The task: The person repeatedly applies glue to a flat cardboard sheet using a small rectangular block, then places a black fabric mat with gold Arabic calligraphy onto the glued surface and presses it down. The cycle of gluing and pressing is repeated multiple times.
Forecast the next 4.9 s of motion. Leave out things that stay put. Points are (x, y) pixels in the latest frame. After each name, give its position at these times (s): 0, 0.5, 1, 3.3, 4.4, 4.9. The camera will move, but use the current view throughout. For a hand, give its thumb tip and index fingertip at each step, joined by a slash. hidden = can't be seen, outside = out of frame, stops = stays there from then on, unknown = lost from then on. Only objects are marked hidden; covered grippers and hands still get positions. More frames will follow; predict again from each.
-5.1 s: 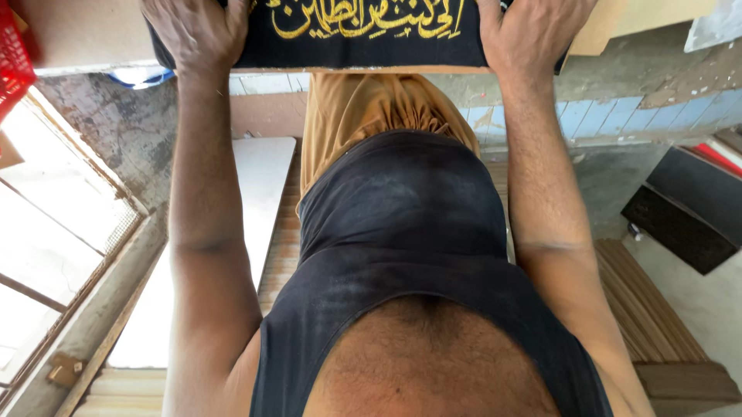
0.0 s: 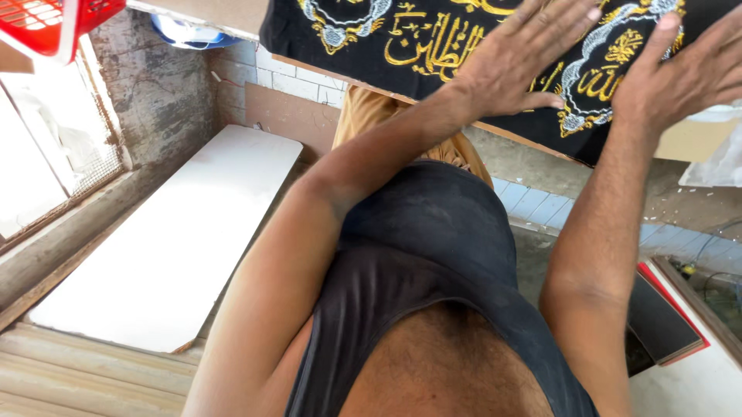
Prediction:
board covered with black calligraphy fabric: (475, 41) (482, 38) (490, 35) outside outside outside

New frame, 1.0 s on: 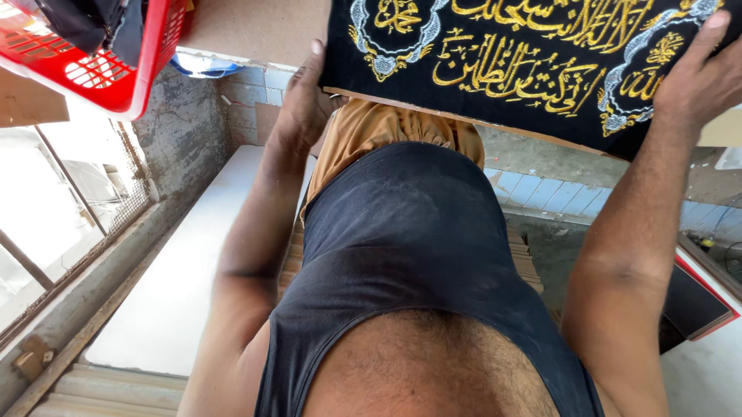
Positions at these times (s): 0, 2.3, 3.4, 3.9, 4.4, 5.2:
board covered with black calligraphy fabric: (522, 41) (478, 9) outside outside hidden hidden
large brown cardboard sheet: hidden (437, 39) (437, 39) (437, 39) (437, 39) outside
left hand: (313, 45)/(345, 50) (387, 102)/(381, 92) (480, 55)/(476, 49) outside unknown

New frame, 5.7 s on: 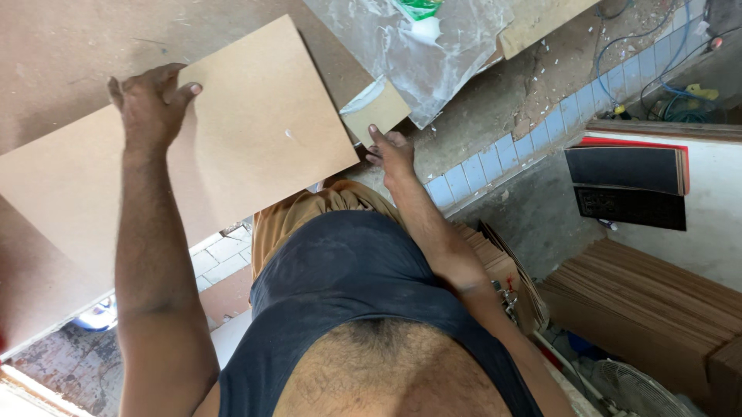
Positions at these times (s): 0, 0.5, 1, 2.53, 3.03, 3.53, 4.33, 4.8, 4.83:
large brown cardboard sheet: (185, 153) (178, 147) (182, 161) hidden hidden (267, 117) (239, 119) stops
small rectangular glue spreader: (374, 110) (495, 68) (432, 51) (312, 142) (152, 210) (224, 226) (277, 155) (258, 175) (273, 159)
right hand: (375, 126)/(379, 133) (486, 83)/(490, 68) (447, 54)/(434, 44) (309, 178)/(306, 161) (154, 251)/(153, 236) (227, 243)/(229, 230) (281, 177)/(282, 162) (269, 203)/(265, 190) (276, 188)/(277, 177)

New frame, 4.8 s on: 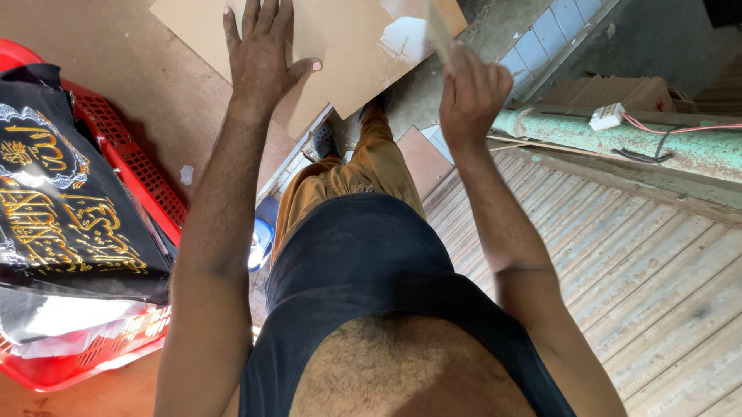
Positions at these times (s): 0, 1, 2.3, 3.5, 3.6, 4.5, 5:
large brown cardboard sheet: (354, 25) (360, 9) outside outside outside (303, 28) (303, 31)
small rectangular glue spreader: (438, 32) (352, 124) outside outside (421, 45) outside (255, 169)
left hand: (322, 69)/outside (301, 30)/outside (307, 152)/(261, 135) (236, 101)/(233, 105) (231, 97)/(228, 101) (212, 113)/(210, 115) (213, 117)/(210, 121)
right hand: (448, 68)/(449, 51) (382, 127)/(375, 119) outside outside (440, 56)/(428, 39) (386, 4)/outside (286, 162)/(274, 152)

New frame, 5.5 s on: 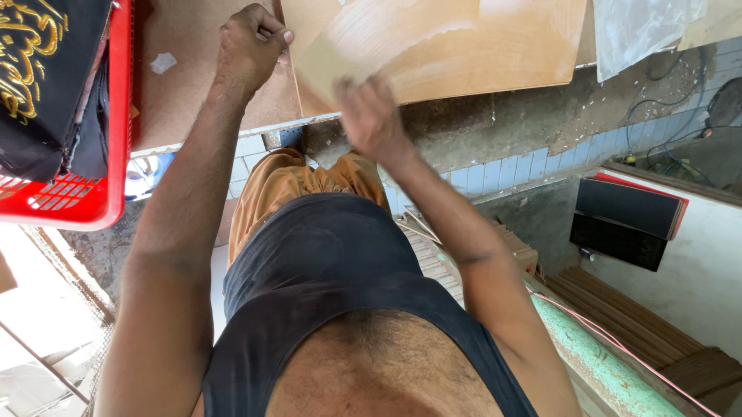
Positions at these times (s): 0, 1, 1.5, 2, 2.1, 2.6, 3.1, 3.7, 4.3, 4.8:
large brown cardboard sheet: (429, 29) (382, 14) (336, 26) outside outside outside (354, 6) (371, 13) (367, 10) (353, 11)
small rectangular glue spreader: (325, 70) (434, 101) (471, 109) (502, 102) (511, 103) (473, 96) (358, 142) (364, 84) (413, 108) (503, 72)
left hand: (285, 32)/(279, 36) (264, 34)/(254, 29) (192, 60)/(199, 61) (273, 161)/(279, 161) (308, 154)/(315, 158) (312, 94)/(308, 88) (307, 63)/(295, 16) (299, 51)/(305, 23) (302, 60)/(309, 31) (257, 130)/(195, 53)
right hand: (351, 93)/(348, 78) (457, 126)/(455, 120) (498, 136)/(492, 132) (518, 122)/(510, 116) (525, 122)/(516, 117) (486, 116)/(482, 105) (384, 150)/(376, 132) (369, 101)/(375, 94) (423, 126)/(420, 118) (519, 82)/(515, 71)

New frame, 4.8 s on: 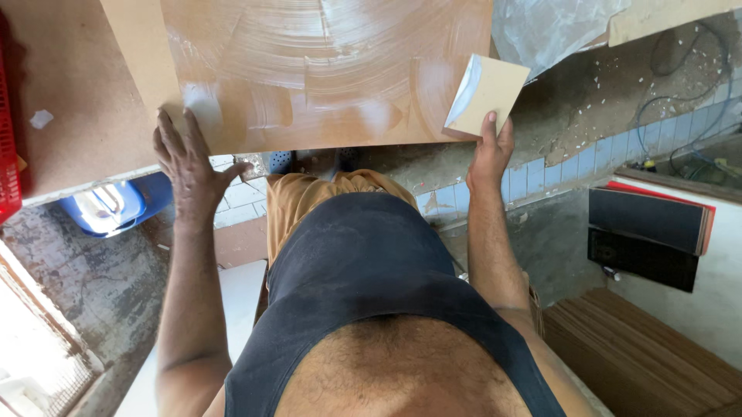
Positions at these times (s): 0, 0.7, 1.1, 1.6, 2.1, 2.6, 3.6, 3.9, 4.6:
large brown cardboard sheet: (330, 58) (300, 69) (308, 66) (315, 79) (312, 55) (312, 56) (333, 84) stops
small rectangular glue spreader: (486, 97) (462, 64) (409, 140) (406, 76) (543, 41) (612, 31) stops
left hand: (250, 170)/(189, 111) (216, 168)/(167, 133) (219, 164)/(164, 130) (223, 168)/(167, 135) (227, 161)/(176, 129) (225, 161)/(170, 126) (248, 169)/(180, 144) unknown
right hand: (492, 112)/(490, 100) (471, 82)/(468, 76) (431, 141)/(427, 130) (407, 110)/(409, 101) (545, 68)/(540, 66) (580, 38)/(591, 31) (473, 127)/(496, 104) (484, 142)/(504, 125) (377, 177)/(381, 166)

